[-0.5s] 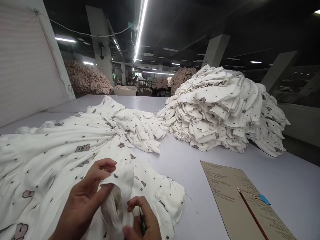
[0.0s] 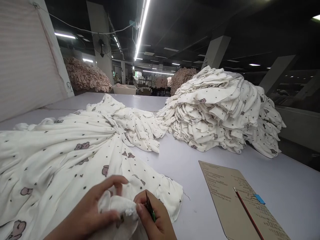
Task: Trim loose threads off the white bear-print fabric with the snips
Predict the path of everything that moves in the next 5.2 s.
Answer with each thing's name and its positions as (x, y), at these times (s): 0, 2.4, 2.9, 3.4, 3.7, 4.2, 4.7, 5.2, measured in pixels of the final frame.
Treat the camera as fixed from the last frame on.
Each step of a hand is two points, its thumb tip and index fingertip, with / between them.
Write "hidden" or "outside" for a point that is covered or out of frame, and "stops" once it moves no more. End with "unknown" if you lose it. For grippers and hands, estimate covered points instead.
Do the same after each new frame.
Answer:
green-handled thread snips: (150, 209) hidden hidden (176, 217) (171, 217) (153, 195) (155, 207) (156, 206)
white bear-print fabric: (85, 175) hidden hidden (90, 176) (92, 176) (90, 172) stops

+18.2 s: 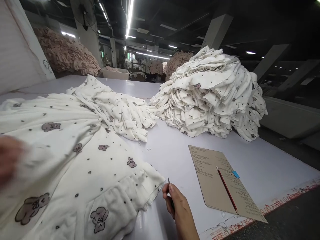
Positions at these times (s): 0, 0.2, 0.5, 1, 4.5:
green-handled thread snips: (170, 193) (173, 195) (176, 191) (153, 207) hidden
right hand: (169, 184)/(163, 195) (171, 184)/(165, 195) (173, 188)/(169, 192) (143, 199)/(142, 209) unknown

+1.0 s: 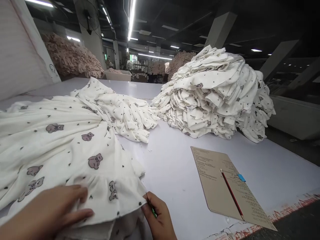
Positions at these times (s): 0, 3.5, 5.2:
white bear-print fabric: (73, 163) (68, 167) (50, 165)
left hand: (98, 206)/(93, 202) (122, 213)/(130, 212) (118, 195)/(121, 191)

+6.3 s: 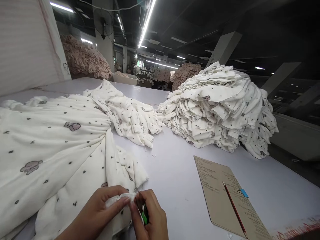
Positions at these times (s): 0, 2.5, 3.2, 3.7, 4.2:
green-handled thread snips: (144, 213) hidden hidden (154, 221) (156, 217)
left hand: (131, 195)/(131, 205) (123, 221)/(136, 209) (120, 237)/(131, 223) unknown

